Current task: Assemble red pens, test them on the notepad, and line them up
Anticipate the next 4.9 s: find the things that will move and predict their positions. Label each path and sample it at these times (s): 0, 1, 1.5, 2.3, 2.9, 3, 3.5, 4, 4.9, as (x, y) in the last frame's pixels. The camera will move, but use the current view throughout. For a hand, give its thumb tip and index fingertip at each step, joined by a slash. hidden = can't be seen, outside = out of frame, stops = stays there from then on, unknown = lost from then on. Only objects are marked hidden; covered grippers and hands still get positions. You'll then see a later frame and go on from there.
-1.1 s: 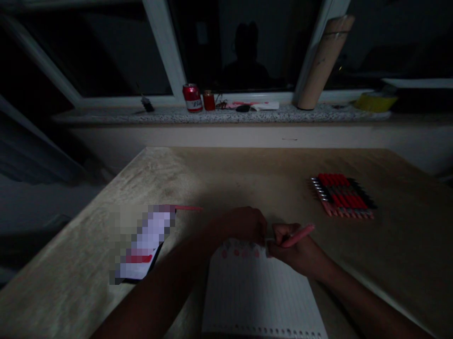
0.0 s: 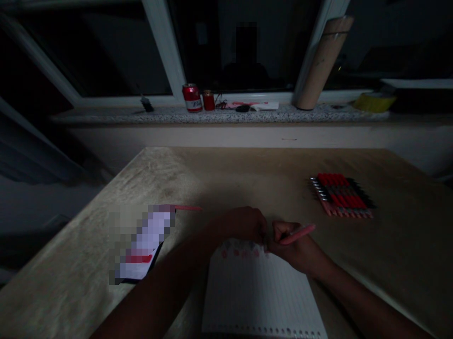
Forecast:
pink retractable pen: (295, 236) (299, 230) (291, 240) (311, 186) (369, 183) (368, 184) (360, 185) stops
left hand: (262, 244)/(264, 241) (261, 242)/(261, 240) (281, 223)/(291, 203) (296, 164)/(292, 161) (355, 164)/(358, 163) (351, 164)/(357, 165) (343, 168)/(344, 171) (338, 169)/(341, 172) (339, 170)/(342, 171)
right hand: (269, 244)/(284, 248) (271, 241)/(286, 243) (273, 246)/(287, 255) (321, 210)/(316, 205) (378, 201)/(369, 201) (379, 201)/(369, 200) (374, 203)/(368, 201) stops

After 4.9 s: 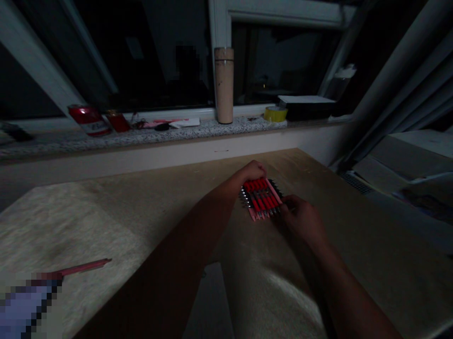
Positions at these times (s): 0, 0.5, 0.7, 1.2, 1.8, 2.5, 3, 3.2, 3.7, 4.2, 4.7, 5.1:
pink pen with detachable barrel: (78, 268) (78, 268) (78, 268) (78, 268) (78, 268) (78, 268) (78, 268) (95, 274) (150, 236) (185, 209) (188, 212) (187, 213)
left hand: (263, 177)/(266, 177) (263, 175)/(264, 177) (262, 175)/(263, 177) (265, 175)/(267, 177) (264, 175)/(266, 177) (219, 181)/(220, 179) (98, 256)/(110, 245) (94, 281)/(85, 275) (142, 243)/(149, 240) (164, 217)/(170, 218) (168, 223)/(171, 217) (167, 223)/(169, 218)
right hand: (283, 206)/(280, 203) (289, 205)/(286, 202) (288, 204)/(285, 203) (284, 205)/(281, 203) (284, 205)/(281, 203) (277, 205)/(277, 210) (168, 237)/(178, 239) (135, 259)/(148, 260) (141, 240)/(150, 237) (203, 199)/(194, 204) (207, 202)/(191, 208) (206, 203)/(192, 208)

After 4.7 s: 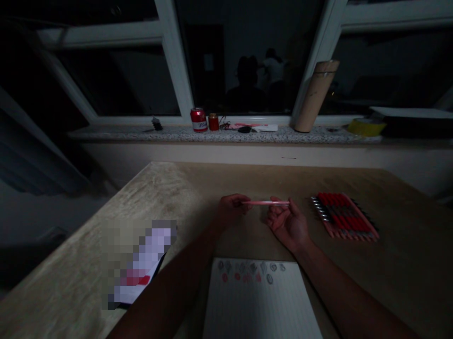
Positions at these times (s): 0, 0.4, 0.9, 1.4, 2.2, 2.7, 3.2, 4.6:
pink pen with detachable barrel: (269, 202) (268, 203) (268, 203) (268, 204) (258, 209) (256, 210) (257, 210) (259, 213)
left hand: (252, 207)/(250, 203) (252, 207)/(249, 203) (253, 207)/(249, 204) (252, 207)/(249, 204) (250, 211)/(248, 208) (248, 209)/(247, 210) (247, 205)/(243, 214) (248, 204)/(240, 215)
right hand: (289, 198)/(274, 200) (287, 199)/(277, 200) (288, 200)/(276, 200) (288, 199)/(275, 199) (262, 213)/(262, 208) (262, 213)/(259, 213) stops

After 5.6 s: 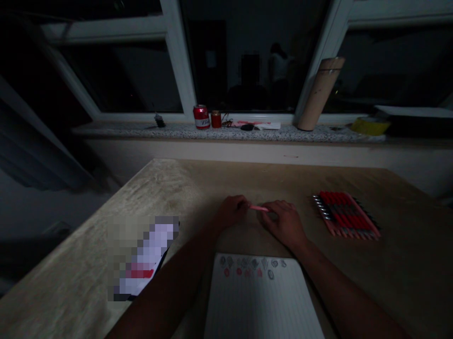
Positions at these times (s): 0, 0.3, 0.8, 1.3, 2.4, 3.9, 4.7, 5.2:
pink pen with detachable barrel: (260, 208) (261, 208) (261, 209) (262, 210) (275, 210) (271, 212) (267, 215) (269, 212)
thin white ink refill: hidden hidden hidden hidden (263, 206) (259, 211) (259, 215) (254, 214)
left hand: (251, 204)/(246, 210) (251, 204)/(247, 209) (251, 203)/(246, 210) (250, 202)/(244, 211) (237, 195)/(233, 204) (241, 202)/(239, 202) (255, 218)/(253, 215) (244, 212)/(243, 209)
right hand: (263, 213)/(262, 209) (264, 213)/(262, 210) (264, 214)/(262, 210) (265, 213)/(263, 210) (271, 210)/(272, 212) (268, 214)/(271, 217) (264, 218)/(264, 218) (268, 213)/(268, 215)

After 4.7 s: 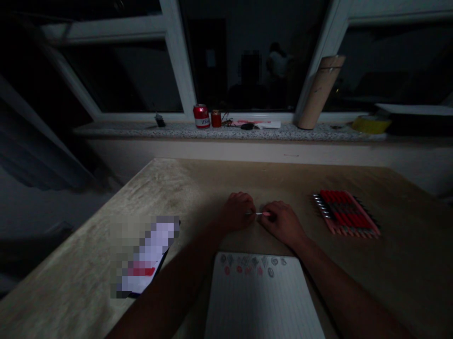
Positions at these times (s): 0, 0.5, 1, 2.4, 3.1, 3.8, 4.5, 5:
pink pen with detachable barrel: (267, 214) (269, 211) (264, 207) (269, 204) (278, 208) stops
pink pen grip section: hidden hidden hidden (253, 210) (239, 205) stops
thin white ink refill: (258, 214) (254, 212) (255, 215) (248, 214) stops
left hand: (256, 216)/(254, 214) (244, 211)/(243, 208) (246, 217)/(247, 214) (252, 211)/(250, 211) (220, 183)/(222, 187) (221, 185)/(222, 189) (222, 185)/(223, 189) (226, 187)/(227, 193)
right hand: (264, 216)/(264, 217) (268, 212)/(268, 214) (263, 210)/(261, 207) (277, 211)/(269, 203) (308, 193)/(305, 196) (308, 196)/(308, 199) (308, 196)/(307, 200) unknown

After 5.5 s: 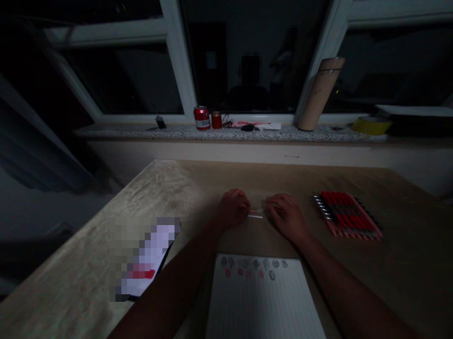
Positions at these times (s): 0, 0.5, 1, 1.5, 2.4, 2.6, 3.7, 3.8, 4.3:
left hand: (250, 208)/(248, 208) (254, 212)/(250, 212) (255, 206)/(251, 206) (259, 209)/(254, 209) (255, 205)/(252, 205) (255, 206)/(252, 206) (253, 206)/(255, 205) (251, 207)/(255, 204) (250, 218)/(250, 215)

